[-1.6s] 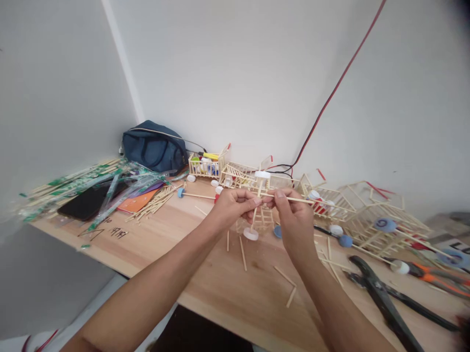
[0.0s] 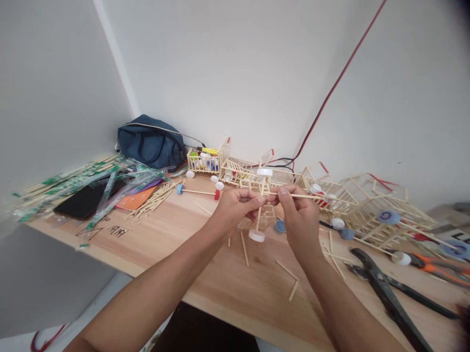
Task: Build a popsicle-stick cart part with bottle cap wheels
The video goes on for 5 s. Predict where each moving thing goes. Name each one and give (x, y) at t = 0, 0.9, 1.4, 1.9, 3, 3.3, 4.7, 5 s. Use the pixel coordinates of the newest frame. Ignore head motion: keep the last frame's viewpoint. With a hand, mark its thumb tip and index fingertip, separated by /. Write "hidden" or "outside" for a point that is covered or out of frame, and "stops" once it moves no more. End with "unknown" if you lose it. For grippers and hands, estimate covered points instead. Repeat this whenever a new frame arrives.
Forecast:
axle with two white bottle cap wheels: (261, 204) (262, 204) (264, 203) (265, 203) (269, 214) (273, 219) stops
long wooden stick: (292, 196) (293, 194) (294, 193) (295, 194) (302, 204) (310, 209) stops
left hand: (271, 198)/(263, 207) (273, 200)/(264, 208) (275, 200)/(266, 207) (277, 201)/(268, 205) (282, 209)/(273, 217) (285, 213)/(278, 223) stops
right hand: (280, 188)/(271, 194) (281, 188)/(274, 195) (284, 188)/(276, 196) (284, 188)/(278, 197) (291, 197)/(282, 203) (300, 202)/(287, 207) stops

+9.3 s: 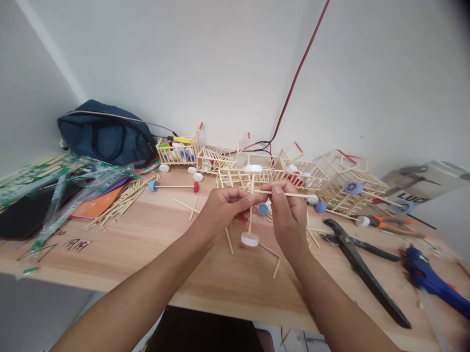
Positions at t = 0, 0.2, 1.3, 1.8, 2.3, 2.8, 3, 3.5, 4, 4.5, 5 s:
axle with two white bottle cap wheels: (251, 204) (252, 203) (167, 181) (152, 199) (146, 200) (148, 204) (148, 206) (182, 223) (219, 228) (230, 226) (234, 225)
long wooden stick: (283, 194) (284, 193) (176, 156) (160, 175) (141, 180) (118, 186) (119, 192) (147, 206) hidden hidden hidden
long wooden stick: (186, 205) (186, 205) (186, 205) (186, 205) (186, 205) (200, 211) (208, 215) (238, 227) (253, 248) (261, 229) (265, 220)
left hand: (262, 198)/(258, 206) (263, 197)/(257, 205) (173, 175)/(176, 176) (153, 193)/(156, 193) (149, 193)/(152, 195) (149, 198)/(158, 197) (149, 201)/(160, 200) (185, 217)/(192, 217) (223, 224)/(224, 226) (236, 222)/(233, 222) (241, 220)/(236, 220)

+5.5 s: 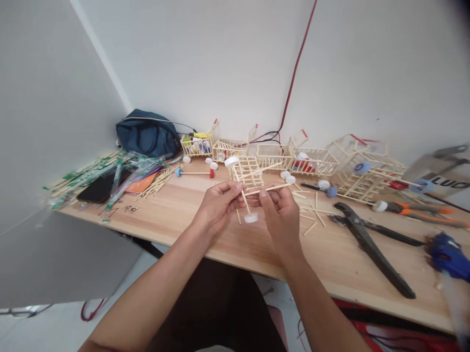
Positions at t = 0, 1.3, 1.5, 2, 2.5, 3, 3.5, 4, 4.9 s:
axle with two white bottle cap wheels: (242, 191) (252, 185) (253, 185) (250, 183) (251, 182) (253, 181) (259, 176) (266, 178) (271, 205)
long wooden stick: hidden hidden hidden hidden (237, 162) (234, 162) (246, 159) (260, 161) (269, 185)
long wooden stick: (268, 189) (279, 198) (282, 197) (283, 197) (295, 201) (297, 203) (286, 212) (303, 177) (343, 247)
left hand: (247, 186)/(243, 190) (259, 200)/(251, 195) (260, 198)/(253, 196) (258, 196)/(251, 193) (257, 193)/(256, 195) (258, 191)/(257, 197) (261, 183)/(259, 191) (267, 183)/(262, 192) (265, 211)/(260, 219)
right hand: (261, 191)/(262, 190) (256, 193)/(258, 193) (258, 194)/(260, 193) (258, 193)/(257, 192) (272, 195)/(269, 194) (273, 199)/(271, 202) (267, 209)/(264, 211) (290, 191)/(286, 195) (319, 226)/(313, 223)

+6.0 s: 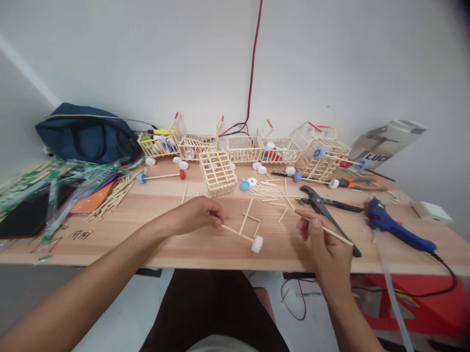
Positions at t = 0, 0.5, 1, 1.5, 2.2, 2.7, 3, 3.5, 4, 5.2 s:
axle with two white bottle cap wheels: (238, 233) (262, 237) (271, 229) (270, 222) (262, 221) (247, 219) stops
long wooden stick: (246, 216) (275, 223) (284, 223) (285, 219) (280, 225) (266, 232) stops
long wooden stick: (325, 229) (346, 234) (358, 250) (322, 258) (311, 266) (275, 270) (287, 278) (273, 275) (235, 259) (256, 270)
blue hot glue gun: (385, 220) (385, 220) (385, 220) (385, 220) (385, 220) (385, 220) (385, 220) (385, 220) (385, 220) (442, 257)
medium wooden stick: hidden hidden hidden hidden (205, 210) (197, 206) (192, 204) stops
left hand: (222, 222)/(222, 227) (247, 219)/(248, 226) (262, 213)/(264, 218) (265, 204)/(267, 208) (248, 228)/(250, 232) (197, 219)/(202, 221) (187, 215)/(195, 210) (260, 253)/(260, 255) (241, 234)/(243, 243) (265, 252)/(259, 259)
right hand: (313, 220)/(296, 214) (333, 223)/(315, 213) (344, 240)/(325, 229) (310, 250)/(298, 238) (299, 258)/(286, 246) (266, 264)/(253, 250) (275, 269)/(260, 251) (262, 266)/(251, 264) (375, 229)/(391, 216) (394, 271)/(361, 256)

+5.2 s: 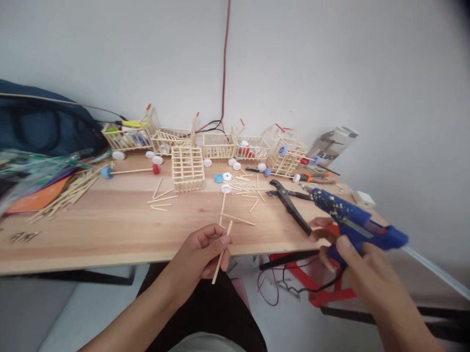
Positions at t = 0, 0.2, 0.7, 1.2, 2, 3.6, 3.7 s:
long wooden stick: (222, 252) (221, 256) (230, 283) stops
blue hot glue gun: (354, 223) (318, 249) (318, 308) (307, 299) (307, 297) stops
left hand: (231, 235)/(226, 243) (230, 240)/(227, 247) (238, 268)/(240, 273) (244, 269)/(246, 272) stops
right hand: (327, 239)/(308, 232) (313, 260)/(290, 250) (308, 309)/(289, 286) (301, 302)/(288, 303) (299, 303)/(289, 306) (296, 306)/(288, 306) (295, 306)/(290, 310)

